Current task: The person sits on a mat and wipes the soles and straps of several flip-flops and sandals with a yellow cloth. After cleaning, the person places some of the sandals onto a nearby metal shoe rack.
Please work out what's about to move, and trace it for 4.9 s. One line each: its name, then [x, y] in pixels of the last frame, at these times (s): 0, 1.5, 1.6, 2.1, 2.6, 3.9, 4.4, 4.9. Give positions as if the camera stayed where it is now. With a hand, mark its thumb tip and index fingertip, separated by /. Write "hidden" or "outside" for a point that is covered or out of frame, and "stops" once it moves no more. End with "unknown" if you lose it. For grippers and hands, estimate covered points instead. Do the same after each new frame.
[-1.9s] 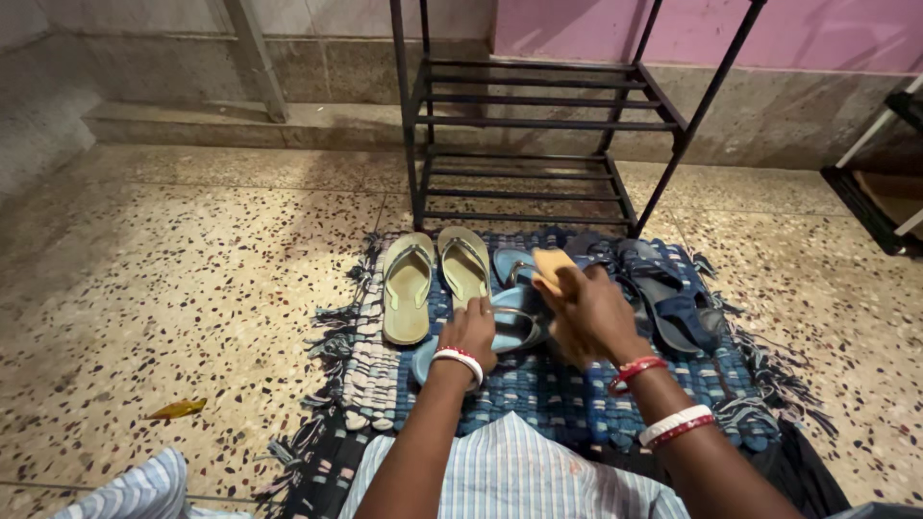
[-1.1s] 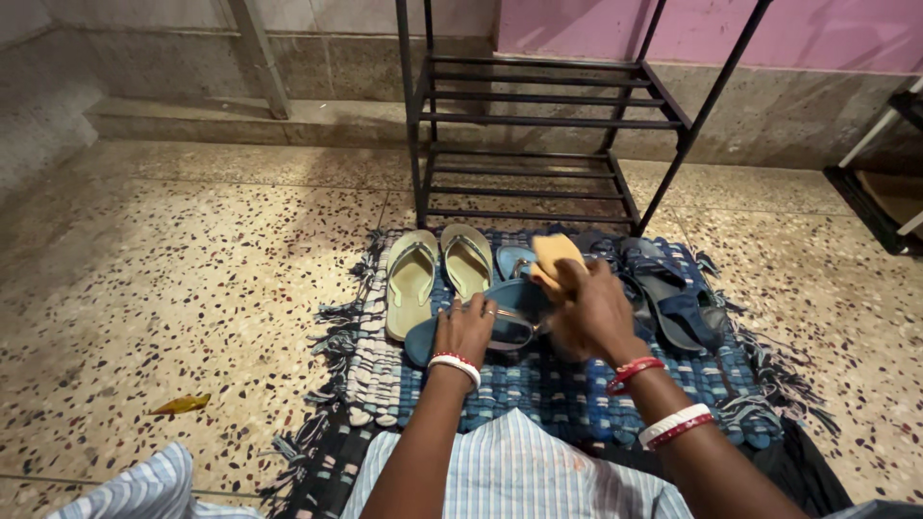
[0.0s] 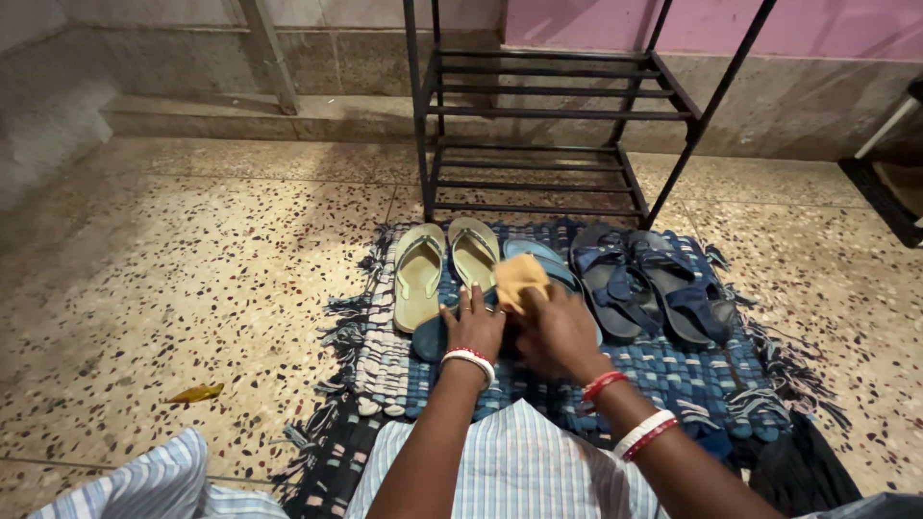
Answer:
yellow cloth: [521, 281] [517, 284] [535, 281] [525, 269] [576, 280] [512, 289] [571, 269] [550, 233]
blue flip-flop: [483, 323] [481, 325] [483, 322] [481, 321] [487, 318] [482, 315] [491, 297] [503, 276]
left hand: [494, 322]/[497, 306] [485, 319]/[486, 291] [483, 322]/[485, 296] [484, 319]/[486, 293] [483, 322]/[484, 294] [494, 316]/[496, 287] [485, 298]/[488, 286] [502, 266]/[499, 255]
right hand: [526, 337]/[523, 295] [521, 334]/[511, 295] [542, 332]/[533, 298] [530, 325]/[530, 269] [581, 326]/[576, 287] [527, 341]/[521, 298] [562, 296]/[575, 273] [559, 272]/[547, 246]

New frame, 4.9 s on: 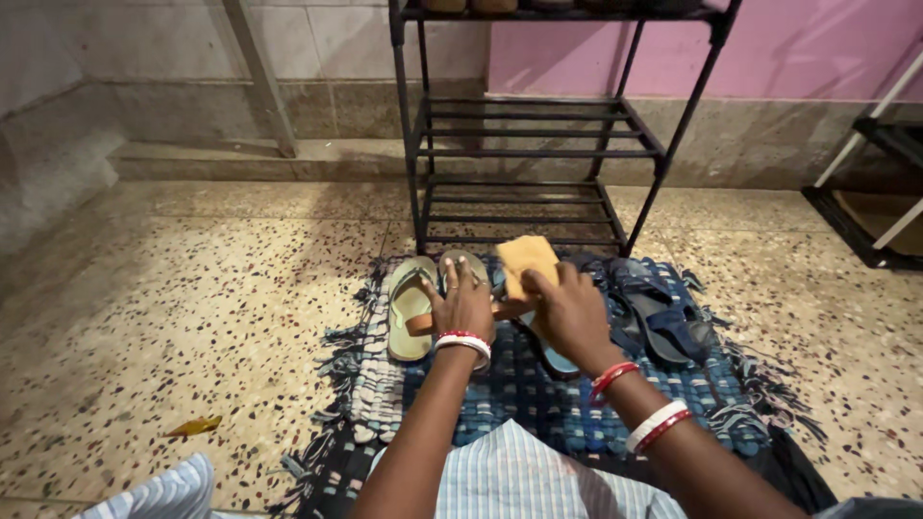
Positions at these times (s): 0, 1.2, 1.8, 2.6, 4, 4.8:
yellow cloth: [528, 267] [528, 251] [559, 245] [519, 249] [540, 245] [526, 249]
left hand: [487, 299]/[483, 288] [488, 285]/[481, 274] [475, 289]/[474, 284] [502, 305]/[475, 312] [492, 302]/[496, 293] [486, 300]/[481, 287]
right hand: [539, 303]/[526, 278] [540, 303]/[526, 262] [556, 295]/[557, 257] [525, 299]/[517, 263] [536, 280]/[537, 247] [535, 301]/[524, 258]

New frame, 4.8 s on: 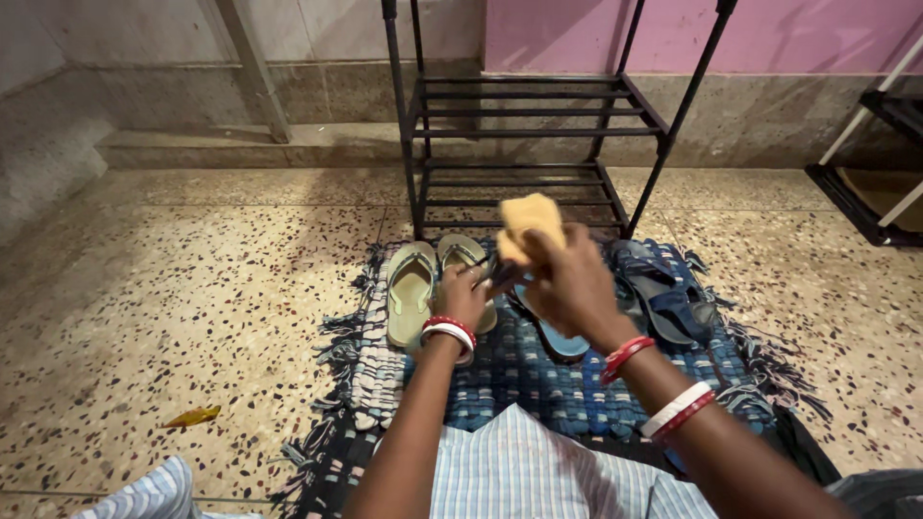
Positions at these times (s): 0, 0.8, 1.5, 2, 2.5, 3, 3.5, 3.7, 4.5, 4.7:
yellow cloth: [529, 228] [539, 278] [553, 262] [562, 260] [538, 265] [499, 251] [519, 244] [501, 257] [501, 269] [555, 242]
blue flip-flop: [495, 285] [481, 288] [504, 303] [490, 301] [483, 290] [481, 287] [481, 286] [480, 286] [474, 275] [479, 274]
left hand: [489, 281]/[484, 268] [519, 290]/[517, 289] [513, 337]/[496, 284] [480, 317]/[491, 286] [485, 322]/[488, 277] [479, 315]/[481, 278] [480, 315]/[479, 264] [479, 321]/[477, 270] [481, 309]/[459, 266] [478, 304]/[461, 262]
right hand: [539, 282]/[528, 237] [546, 261]/[554, 246] [550, 267]/[579, 238] [566, 268]/[584, 239] [547, 294]/[545, 261] [510, 304]/[502, 260] [525, 296]/[522, 250] [510, 309]/[504, 263] [518, 306]/[507, 276] [548, 277]/[555, 251]

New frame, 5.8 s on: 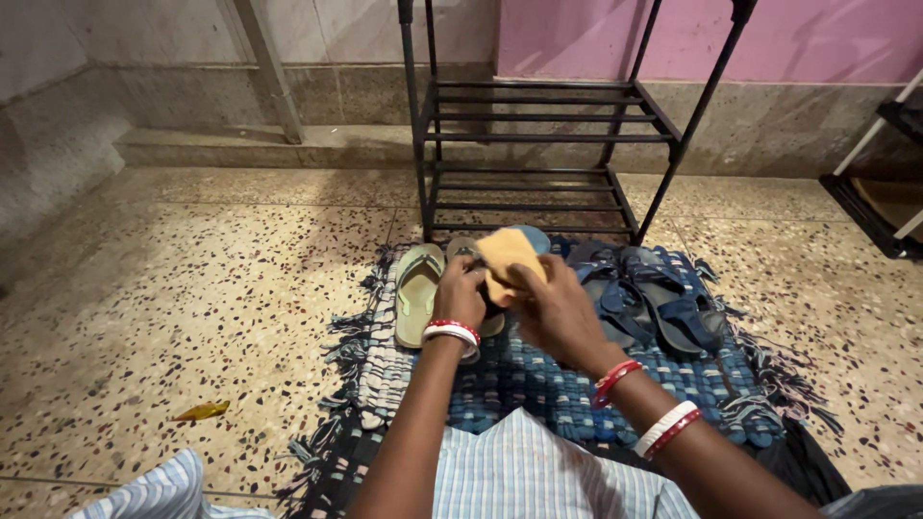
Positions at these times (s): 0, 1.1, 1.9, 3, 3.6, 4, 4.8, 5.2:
yellow cloth: [508, 262] [531, 245] [532, 228] [542, 259] [563, 263] [543, 258] [514, 240] [549, 269]
blue flip-flop: [492, 277] [501, 280] [499, 286] [483, 269] [532, 300] [528, 298] [485, 278] [493, 282]
left hand: [479, 278]/[490, 264] [478, 289]/[474, 270] [485, 272]/[471, 265] [465, 264]/[452, 263] [515, 290]/[503, 286] [508, 293]/[495, 278] [482, 268]/[462, 263] [486, 270]/[476, 260]
right hand: [517, 310]/[516, 270] [530, 278]/[541, 246] [524, 276]/[540, 231] [543, 295]/[537, 274] [557, 279]/[583, 255] [544, 280]/[565, 246] [528, 285]/[530, 240] [555, 307]/[553, 268]

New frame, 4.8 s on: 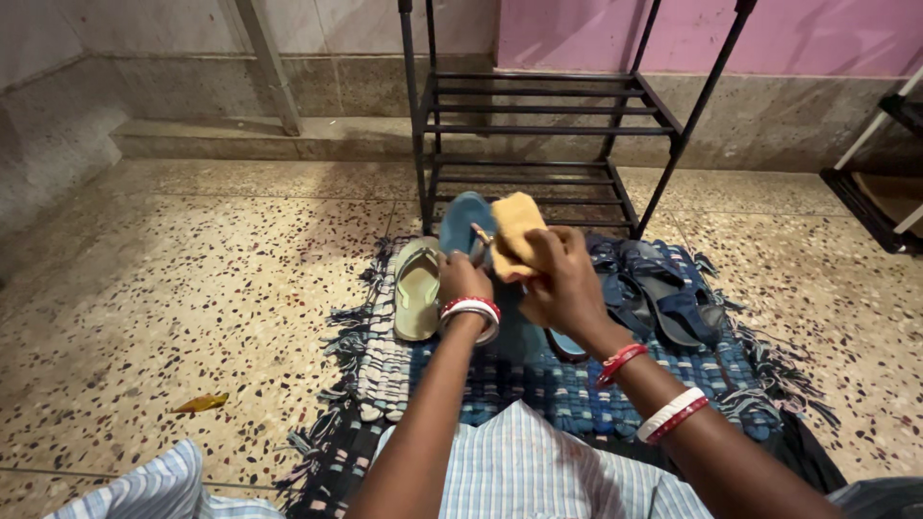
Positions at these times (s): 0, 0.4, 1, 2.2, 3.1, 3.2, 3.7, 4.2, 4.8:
yellow cloth: [516, 235] [552, 264] [556, 251] [519, 258] [541, 260] [539, 238] [537, 273] [517, 247] [527, 248]
blue flip-flop: [487, 274] [495, 277] [503, 290] [490, 283] [479, 264] [481, 264] [479, 266] [493, 272] [507, 292]
left hand: [484, 263]/[464, 259] [489, 266]/[478, 256] [498, 278]/[489, 264] [485, 266]/[468, 255] [472, 251]/[454, 245] [473, 253]/[456, 249] [472, 253]/[456, 251] [492, 262]/[479, 249] [495, 287]/[490, 257]
right hand: [530, 281]/[533, 236] [557, 303]/[556, 263] [560, 285]/[556, 251] [527, 313]/[527, 265] [550, 305]/[545, 270] [545, 293]/[547, 245] [538, 308]/[533, 280] [523, 292]/[515, 253] [540, 304]/[527, 259]

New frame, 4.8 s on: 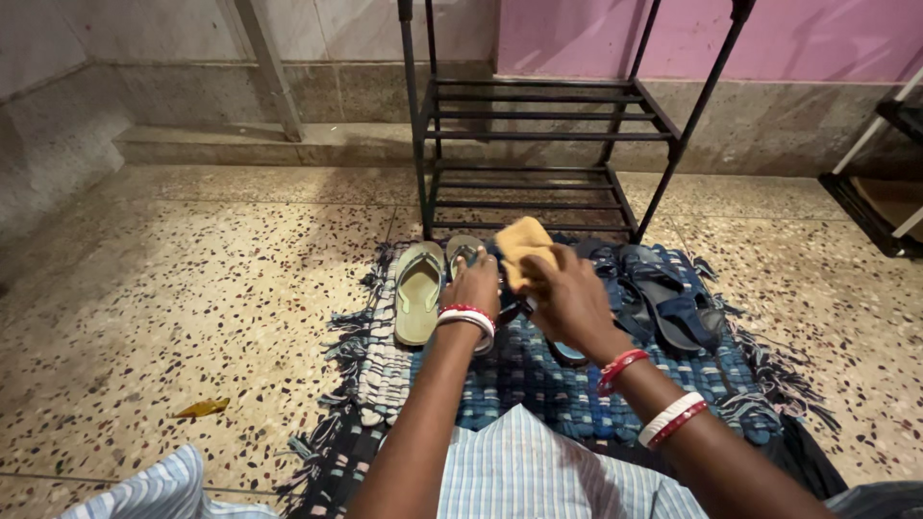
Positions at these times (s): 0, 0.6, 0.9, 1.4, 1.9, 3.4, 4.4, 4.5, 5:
yellow cloth: [525, 252] [530, 249] [541, 254] [532, 300] [556, 285] [549, 262] [529, 246] [506, 256] [558, 243]
blue flip-flop: [505, 296] [496, 283] [482, 273] [483, 274] [524, 279] [498, 281] [488, 275] [485, 275] [493, 278]
left hand: [492, 291]/[488, 261] [491, 271]/[474, 255] [473, 262]/[453, 249] [478, 262]/[455, 253] [523, 272]/[501, 263] [485, 264]/[468, 258] [465, 265]/[446, 260] [466, 269]/[449, 263] [469, 272]/[448, 267]
right hand: [537, 307]/[524, 263] [534, 285]/[532, 244] [557, 281]/[550, 244] [545, 310]/[536, 278] [541, 281]/[565, 250] [556, 294]/[546, 264] [544, 302]/[538, 261] [527, 308]/[512, 274] [558, 287]/[555, 257]

